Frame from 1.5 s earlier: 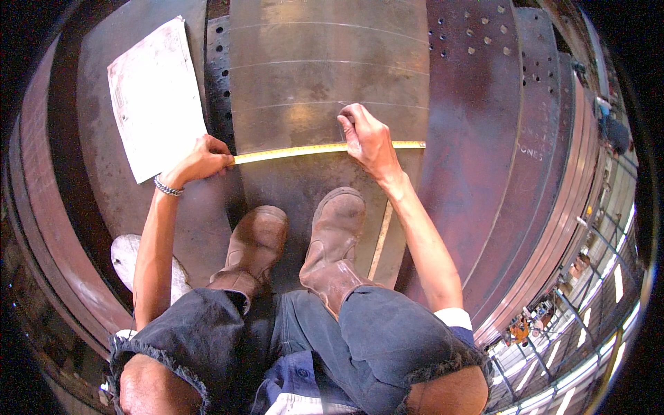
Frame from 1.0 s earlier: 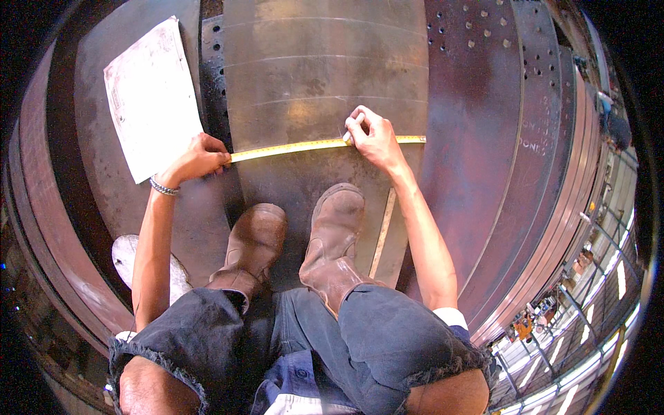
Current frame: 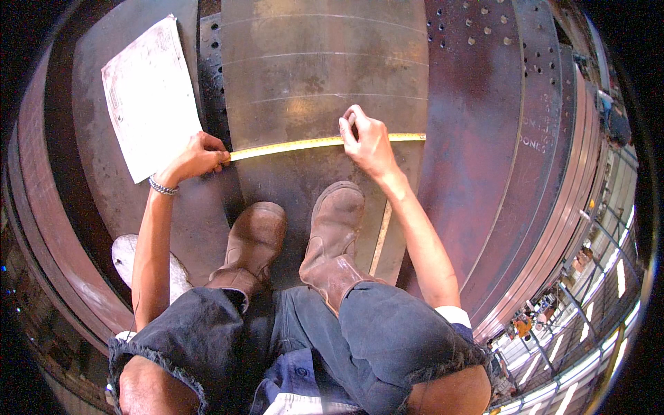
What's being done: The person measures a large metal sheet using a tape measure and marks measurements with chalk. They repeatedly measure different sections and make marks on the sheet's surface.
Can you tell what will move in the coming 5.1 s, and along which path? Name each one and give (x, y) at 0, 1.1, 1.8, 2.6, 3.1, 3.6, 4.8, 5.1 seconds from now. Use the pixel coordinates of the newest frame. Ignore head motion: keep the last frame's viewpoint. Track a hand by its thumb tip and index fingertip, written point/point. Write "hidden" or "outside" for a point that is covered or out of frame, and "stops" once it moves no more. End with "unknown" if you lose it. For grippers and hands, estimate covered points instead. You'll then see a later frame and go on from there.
white chalk stick: (350, 122) (437, 135) (437, 143) (434, 144) (434, 143) (435, 140) (442, 142) (441, 142)
left hand: (227, 153)/(223, 162) (226, 152)/(221, 160) (225, 157)/(222, 161) (228, 155)/(225, 160) (229, 158)/(226, 160) (226, 161)/(222, 161) (233, 156)/(234, 153) (230, 160)/(231, 157)
right hand: (343, 118)/(347, 119) (441, 130)/(438, 130) (441, 140)/(441, 136) (427, 139)/(431, 137) (427, 139)/(431, 136) (427, 135)/(431, 133) (433, 137)/(435, 136) (432, 139)/(434, 137)

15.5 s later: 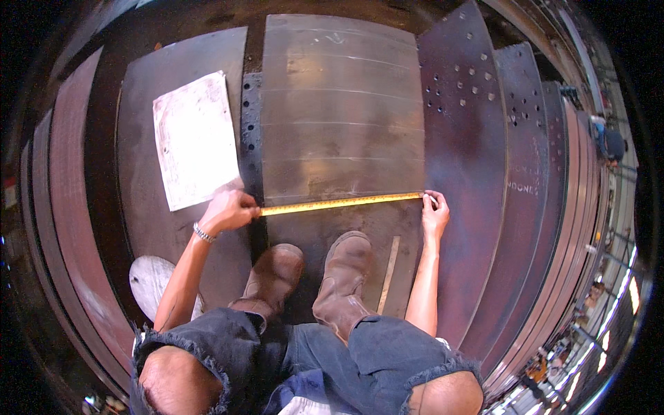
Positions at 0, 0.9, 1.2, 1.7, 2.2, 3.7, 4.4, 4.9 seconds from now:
yellow tape measure: (334, 203) (357, 147) (373, 174) (313, 156) (326, 176) (329, 180) (328, 174) (316, 81)
white chalk stick: (432, 199) (453, 153) (433, 137) (351, 125) stops
left hand: (256, 211)/(253, 210) (268, 153)/(253, 164) (313, 230)/(304, 240) (309, 229)/(310, 238) (322, 246)/(324, 256) (324, 240)/(331, 252) (323, 235)/(329, 248) (237, 148)/(234, 165)
right hand: (428, 195)/(427, 193) (448, 144)/(447, 141) (431, 130)/(430, 127) (364, 132)/(366, 136) (327, 171)/(331, 173) (329, 166)/(335, 167) (329, 160)/(335, 163) (355, 129)/(360, 122)

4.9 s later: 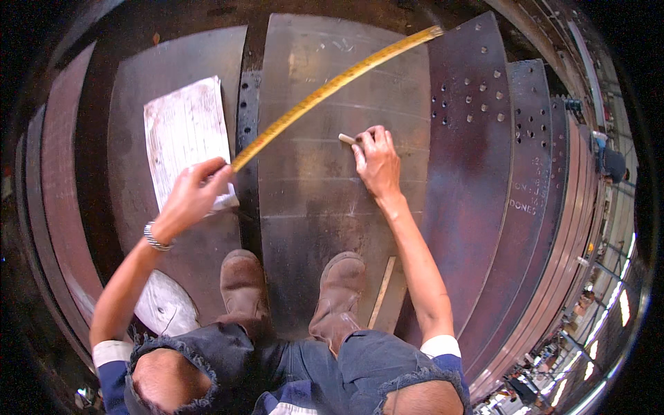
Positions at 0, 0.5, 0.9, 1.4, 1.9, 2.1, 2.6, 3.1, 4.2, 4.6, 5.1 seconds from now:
yellow tape measure: (320, 95) (337, 110) (346, 109) (344, 113) (343, 113) (336, 113) (334, 112) (335, 112) (339, 113) (333, 114) (332, 114)
white chalk stick: (349, 140) (442, 148) (443, 170) (445, 164) (435, 130) (437, 130) (437, 130) (440, 131) (439, 132) (442, 135) (442, 137)
left hand: (232, 169)/(228, 185) (251, 115)/(239, 124) (273, 109)/(257, 115) (270, 109)/(255, 115) (268, 108)/(252, 116) (254, 109)/(240, 118) (250, 108)/(241, 114) (252, 107)/(244, 114) (254, 107)/(244, 115) stops
right hand: (357, 146)/(363, 139) (435, 152)/(440, 147) (449, 165)/(446, 165) (442, 155)/(438, 153) (429, 121)/(430, 127) (429, 121)/(430, 127) (429, 123)/(430, 129) (429, 124)/(430, 130) (431, 122)/(431, 127) (432, 125)/(432, 125) (431, 129)/(431, 125)

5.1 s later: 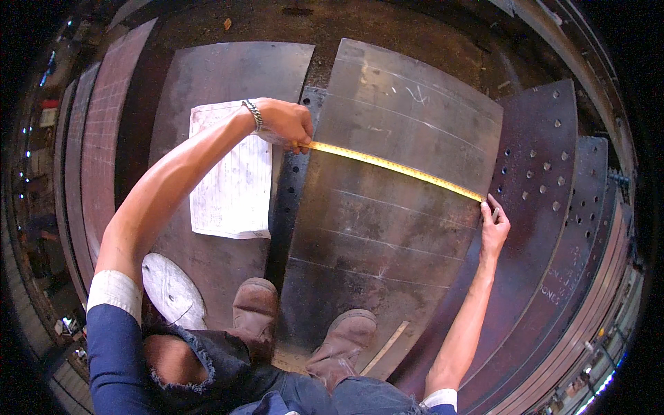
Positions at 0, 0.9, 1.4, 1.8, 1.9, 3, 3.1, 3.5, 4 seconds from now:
white chalk stick: (495, 214) (495, 207) (458, 171) (438, 157) (441, 160) (425, 161) (425, 161) (430, 147) (430, 162)
right hand: (486, 203)/(488, 198) (495, 203)/(495, 196) (460, 165)/(456, 168) (438, 149)/(433, 159) (437, 149)/(433, 158) (423, 150)/(426, 161) (422, 151)/(426, 160) (427, 141)/(432, 145) (430, 151)/(427, 161)

